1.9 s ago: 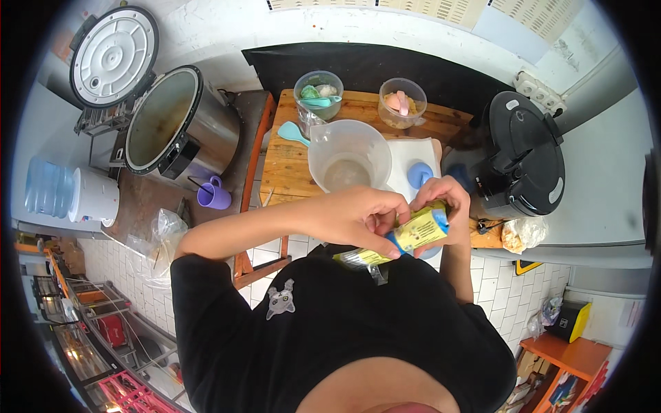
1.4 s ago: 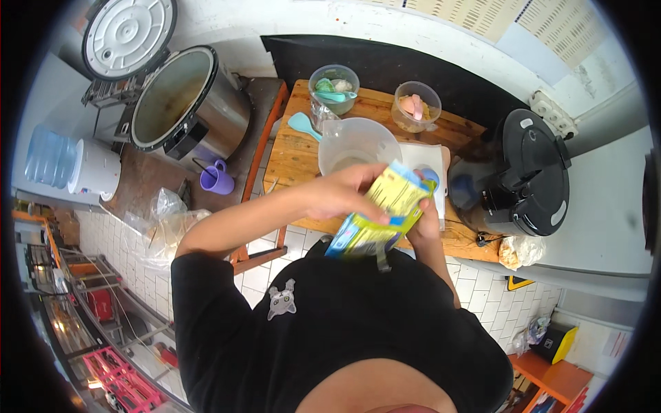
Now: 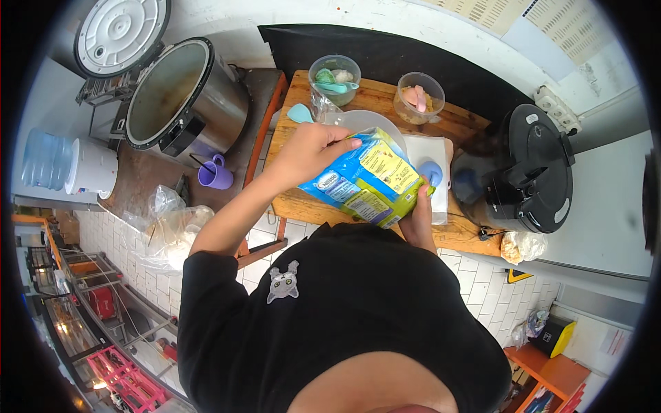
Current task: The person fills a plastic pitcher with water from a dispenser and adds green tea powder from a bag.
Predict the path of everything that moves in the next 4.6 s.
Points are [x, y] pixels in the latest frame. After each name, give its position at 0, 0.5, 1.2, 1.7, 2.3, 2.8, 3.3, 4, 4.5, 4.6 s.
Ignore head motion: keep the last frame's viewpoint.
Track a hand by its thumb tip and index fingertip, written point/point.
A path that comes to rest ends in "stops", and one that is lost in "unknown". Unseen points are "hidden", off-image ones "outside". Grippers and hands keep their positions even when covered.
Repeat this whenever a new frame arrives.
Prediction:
green and blue Nestea green tea bag: [368, 181] [417, 212] [420, 130] [392, 130] [385, 131] [382, 128] [382, 148] stops
left hand: [357, 144]/[352, 147] [447, 197]/[454, 188] [358, 123]/[348, 87] [345, 123]/[341, 102] [326, 115]/[334, 112] [318, 115]/[338, 112] [321, 123]/[335, 120] stops
right hand: [429, 185]/[413, 172] [432, 196]/[397, 189] [448, 149]/[461, 127] [417, 146]/[434, 123] [416, 139]/[431, 112] [424, 119]/[428, 105] [426, 151]/[434, 148] [422, 159]/[425, 161] [431, 150]/[428, 146] [436, 143]/[434, 139]

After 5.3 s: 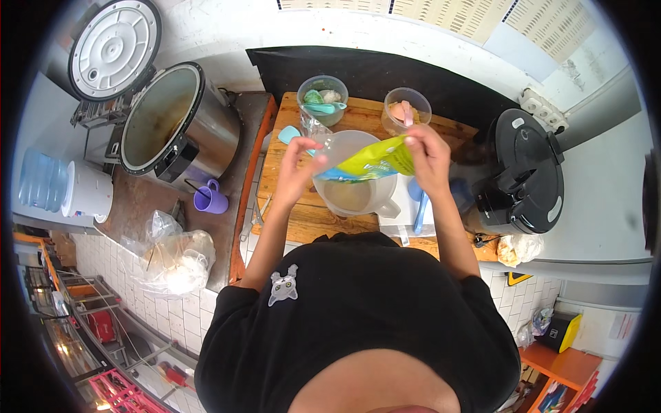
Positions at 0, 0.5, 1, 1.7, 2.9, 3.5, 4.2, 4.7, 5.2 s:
green and blue Nestea green tea bag: [370, 163] [373, 149] [388, 149] [383, 139] [382, 144] [382, 147] [375, 146] stops
left hand: [323, 157]/[319, 145] [364, 147]/[363, 136] [384, 143]/[378, 134] [383, 129]/[380, 122] [357, 172]/[355, 131] [335, 168]/[331, 157] [326, 161]/[325, 158] [321, 155]/[322, 153] [318, 156]/[320, 153]
right hand: [410, 136]/[408, 134] [400, 139]/[416, 112] [401, 152]/[395, 131] [396, 129]/[386, 114] [422, 141]/[409, 128] [450, 133]/[425, 117] [428, 129]/[402, 119] [433, 120]/[411, 107] [434, 117]/[411, 103]

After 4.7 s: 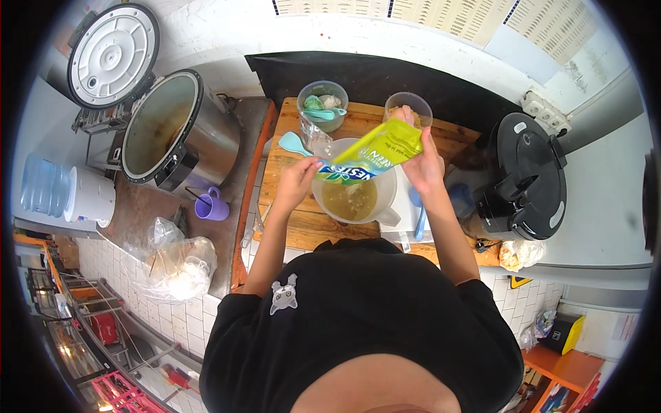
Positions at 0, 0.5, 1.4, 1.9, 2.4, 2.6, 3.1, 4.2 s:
green and blue Nestea green tea bag: [372, 154] [374, 152] [363, 147] [378, 173] [368, 158] [364, 147] [370, 149] [365, 157]
left hand: [319, 164]/[321, 163] [316, 166]/[318, 163] [309, 161]/[310, 158] [322, 180]/[324, 177] [314, 172]/[315, 168] [308, 164]/[309, 160] [319, 164]/[320, 163] [311, 170]/[314, 167]
right hand: [433, 128]/[411, 114] [434, 125]/[411, 111] [427, 118]/[405, 109] [440, 141]/[424, 140] [419, 117]/[411, 112] [422, 114]/[407, 110] [425, 114]/[416, 114] [423, 121]/[409, 117]

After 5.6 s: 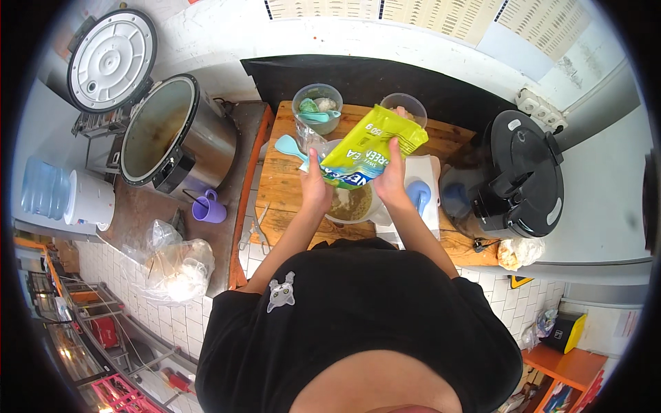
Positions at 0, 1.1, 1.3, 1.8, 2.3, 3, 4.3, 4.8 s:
green and blue Nestea green tea bag: [368, 149] [373, 141] [373, 140] [375, 145] [373, 136] [361, 131] [371, 143] [374, 142]
left hand: [312, 150]/[324, 147] [344, 174]/[340, 157] [339, 170]/[334, 157] [341, 170]/[343, 157] [312, 162]/[323, 147] [335, 167]/[330, 151] [331, 170]/[330, 162] [328, 168]/[326, 144]
right hand: [396, 140]/[386, 127] [423, 130]/[398, 118] [423, 130]/[396, 118] [423, 135]/[399, 118] [415, 126]/[389, 117] [394, 130]/[377, 118] [374, 169]/[380, 142] [384, 162]/[383, 144]

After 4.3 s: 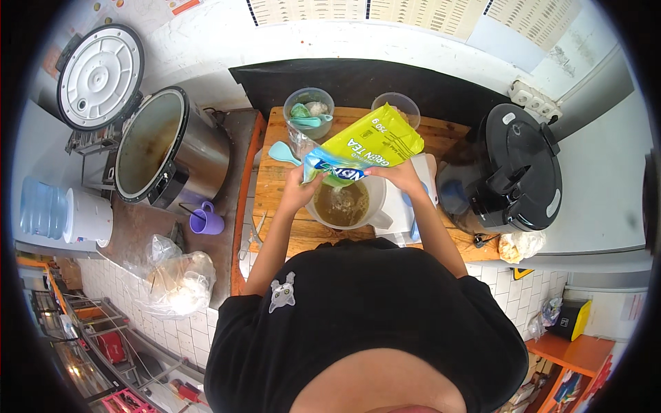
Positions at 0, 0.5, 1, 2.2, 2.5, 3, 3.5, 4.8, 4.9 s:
green and blue Nestea green tea bag: [364, 147] [366, 146] [363, 150] [359, 167] [363, 168] [370, 164] [372, 172] [373, 190] [374, 200]
left hand: [325, 176]/[323, 169] [321, 175]/[319, 151] [313, 168]/[315, 160] [329, 185]/[325, 169] [333, 187]/[329, 170] [330, 187]/[330, 179] [337, 191]/[345, 170] [326, 200]/[325, 199] [330, 203]/[326, 198]
right hand: [368, 173]/[373, 145] [378, 165]/[376, 146] [371, 168]/[375, 144] [363, 176]/[366, 159] [367, 170]/[369, 152] [372, 178]/[374, 156] [377, 175]/[382, 145] [404, 196]/[397, 164] [412, 202]/[396, 171]

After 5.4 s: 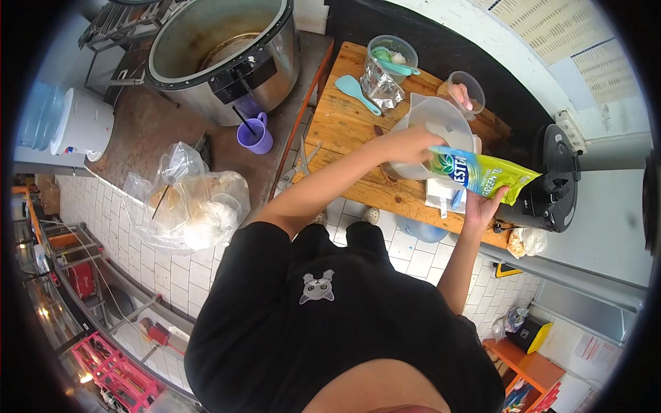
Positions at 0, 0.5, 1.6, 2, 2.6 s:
green and blue Nestea green tea bag: [479, 172] [488, 170] [383, 94] [336, 149] [337, 135]
left hand: [435, 160]/[447, 151] [446, 153]/[457, 141] [387, 114]/[391, 104] [333, 174]/[337, 164] [326, 145]/[322, 133]
right hand: [507, 188]/[498, 168] [518, 197]/[509, 170] [499, 184]/[496, 176] [445, 192]/[454, 185] [431, 176]/[429, 180]

